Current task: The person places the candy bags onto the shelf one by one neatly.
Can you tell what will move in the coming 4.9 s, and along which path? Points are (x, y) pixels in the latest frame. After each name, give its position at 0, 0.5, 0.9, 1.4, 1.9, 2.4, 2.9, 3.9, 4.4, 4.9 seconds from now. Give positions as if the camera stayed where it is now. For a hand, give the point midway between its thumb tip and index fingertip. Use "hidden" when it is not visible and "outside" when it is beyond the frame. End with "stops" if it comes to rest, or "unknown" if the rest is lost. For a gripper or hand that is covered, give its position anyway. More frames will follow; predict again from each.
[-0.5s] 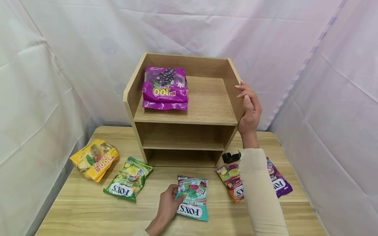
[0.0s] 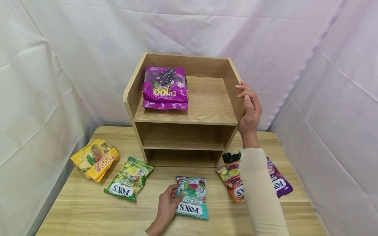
teal Fox's mint candy bag: (191, 197) (190, 193) (187, 188) (187, 180) (189, 172) (194, 158) (200, 149) (210, 129) (214, 122) (216, 118)
left hand: (182, 191) (181, 188) (177, 183) (174, 178) (173, 170) (177, 158) (183, 147) (196, 123) (201, 115) (204, 108)

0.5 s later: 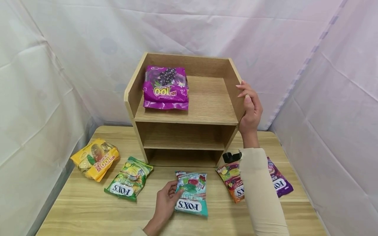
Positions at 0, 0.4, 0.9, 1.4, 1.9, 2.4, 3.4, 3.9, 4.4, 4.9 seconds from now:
teal Fox's mint candy bag: (191, 193) (188, 187) (187, 180) (189, 171) (195, 158) (200, 149) (210, 129) (214, 122) (217, 118) (217, 112)
left hand: (181, 188) (177, 183) (174, 178) (173, 170) (178, 157) (184, 147) (196, 123) (202, 115) (204, 108) (204, 100)

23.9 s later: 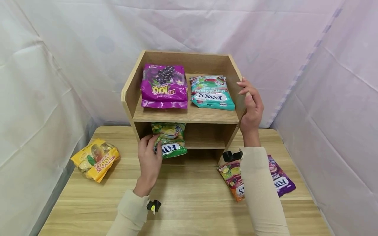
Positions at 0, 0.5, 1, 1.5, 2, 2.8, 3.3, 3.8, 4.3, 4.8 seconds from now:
green Fox's candy bag: (169, 139) (169, 138) (168, 138) (167, 138) (167, 136) (166, 132) (167, 135) (166, 134) stops
left hand: (159, 139) (168, 141) (180, 148) (180, 147) (180, 145) (178, 139) (178, 150) stops

